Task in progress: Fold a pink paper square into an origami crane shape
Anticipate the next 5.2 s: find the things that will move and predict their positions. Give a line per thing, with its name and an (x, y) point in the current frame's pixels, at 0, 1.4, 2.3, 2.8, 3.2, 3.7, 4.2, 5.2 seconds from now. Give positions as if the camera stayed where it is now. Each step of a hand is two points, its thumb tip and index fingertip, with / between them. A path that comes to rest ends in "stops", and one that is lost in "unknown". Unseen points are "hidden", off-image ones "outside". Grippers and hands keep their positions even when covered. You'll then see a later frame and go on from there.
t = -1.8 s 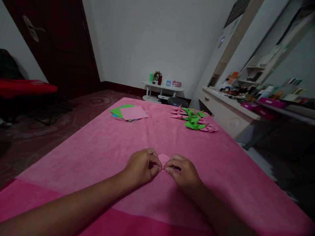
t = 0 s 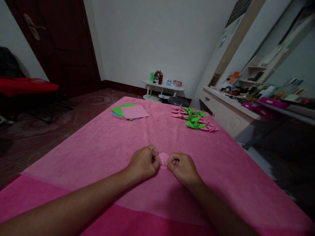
partly folded pink origami paper: (164, 159) (165, 159) (169, 156) (159, 168) (167, 168) (167, 170) (163, 170) (164, 170)
left hand: (156, 161)/(156, 161) (162, 163)/(160, 166) (163, 159)/(164, 151) (166, 164)/(172, 151) (165, 164)/(166, 166) (165, 176)/(167, 169) (160, 171)/(166, 172) (160, 172)/(162, 177)
right hand: (171, 163)/(170, 167) (174, 165)/(167, 166) (172, 157)/(172, 160) (170, 156)/(172, 154) (176, 163)/(176, 163) (175, 173)/(168, 165) (170, 176)/(167, 178) (171, 171)/(169, 175)

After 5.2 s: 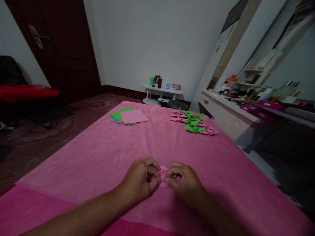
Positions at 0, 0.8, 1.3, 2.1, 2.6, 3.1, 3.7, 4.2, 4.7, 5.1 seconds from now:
left hand: (159, 179)/(161, 184) (158, 180)/(159, 184) (158, 178)/(159, 184) (156, 178)/(158, 182) (157, 178)/(157, 183) (157, 179)/(163, 175) (151, 179)/(163, 176) (149, 190)/(162, 177) (154, 182)/(163, 177) (159, 167)/(161, 169)
right hand: (170, 178)/(168, 183) (169, 180)/(169, 181) (169, 177)/(168, 182) (171, 178)/(170, 182) (175, 178)/(175, 182) (176, 180)/(164, 169) (174, 180)/(162, 172) (177, 188)/(165, 174) (171, 175)/(165, 175) (173, 163)/(170, 161)

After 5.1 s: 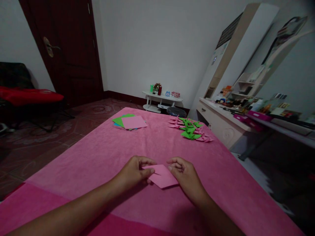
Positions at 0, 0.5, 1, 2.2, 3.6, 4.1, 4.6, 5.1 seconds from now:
partly folded pink origami paper: (162, 176) (155, 182) (157, 182) stops
left hand: (156, 170)/(158, 172) (153, 175)/(157, 176) (154, 189)/(155, 186) (150, 180)/(151, 184) (152, 180)/(152, 178) (151, 185)/(154, 185) (150, 185)/(154, 186) (149, 183)/(151, 186)
right hand: (169, 167)/(167, 165) (162, 182)/(156, 182) (161, 190)/(159, 185) (161, 182)/(160, 186) (158, 180)/(161, 182) (160, 184)/(158, 188) (159, 185)/(156, 189) (161, 183)/(160, 188)

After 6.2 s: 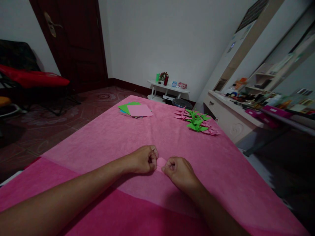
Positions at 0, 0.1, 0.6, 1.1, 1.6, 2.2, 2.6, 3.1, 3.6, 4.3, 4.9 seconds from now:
partly folded pink origami paper: (160, 165) (160, 164) (160, 165) (162, 165) (161, 164) (162, 166) (167, 154) (169, 158) (158, 166) (157, 171) (159, 169)
left hand: (153, 167)/(155, 170) (153, 167)/(154, 169) (153, 166)/(153, 167) (152, 166)/(155, 167) (154, 167)/(157, 170) (147, 166)/(157, 166) (155, 141)/(155, 134) (168, 152)/(165, 160) (160, 160)/(154, 164) (156, 168)/(159, 171) (156, 170)/(159, 174)
right hand: (168, 167)/(168, 172) (168, 168)/(167, 172) (166, 168)/(168, 172) (169, 171)/(170, 169) (169, 170)/(161, 171) (172, 171)/(169, 160) (171, 164)/(176, 165) (162, 163)/(164, 165) (171, 168)/(166, 164) (162, 173)/(161, 176) (160, 173)/(160, 175)

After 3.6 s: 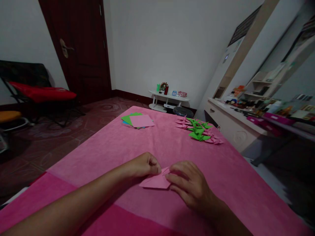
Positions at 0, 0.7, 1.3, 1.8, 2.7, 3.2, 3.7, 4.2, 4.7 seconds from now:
left hand: (162, 174)/(157, 178) (158, 183)/(162, 186) (159, 185)/(163, 190) (156, 189)/(161, 188) (159, 190)/(160, 178) (157, 191)/(161, 178) (159, 180)/(160, 183) (157, 189)/(160, 189) (158, 186)/(160, 190)
right hand: (174, 182)/(168, 178) (166, 188)/(164, 192) (164, 188)/(163, 190) (164, 188)/(163, 190) (166, 188)/(163, 182) (164, 186)/(162, 182) (165, 180)/(164, 182) (168, 185)/(167, 189) (166, 184)/(165, 190)

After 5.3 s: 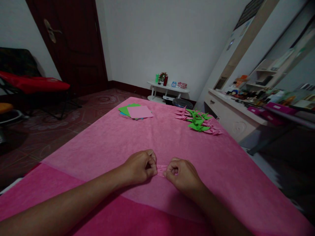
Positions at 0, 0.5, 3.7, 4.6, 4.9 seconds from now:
partly folded pink origami paper: (161, 170) (161, 170) (166, 136) stops
left hand: (153, 172)/(155, 176) (151, 171)/(153, 176) (169, 133)/(165, 136) (170, 136)/(167, 138) (171, 136)/(167, 135)
right hand: (169, 172)/(170, 177) (167, 171)/(169, 175) (170, 134)/(169, 139) (171, 135)/(172, 135) (171, 135)/(173, 134)

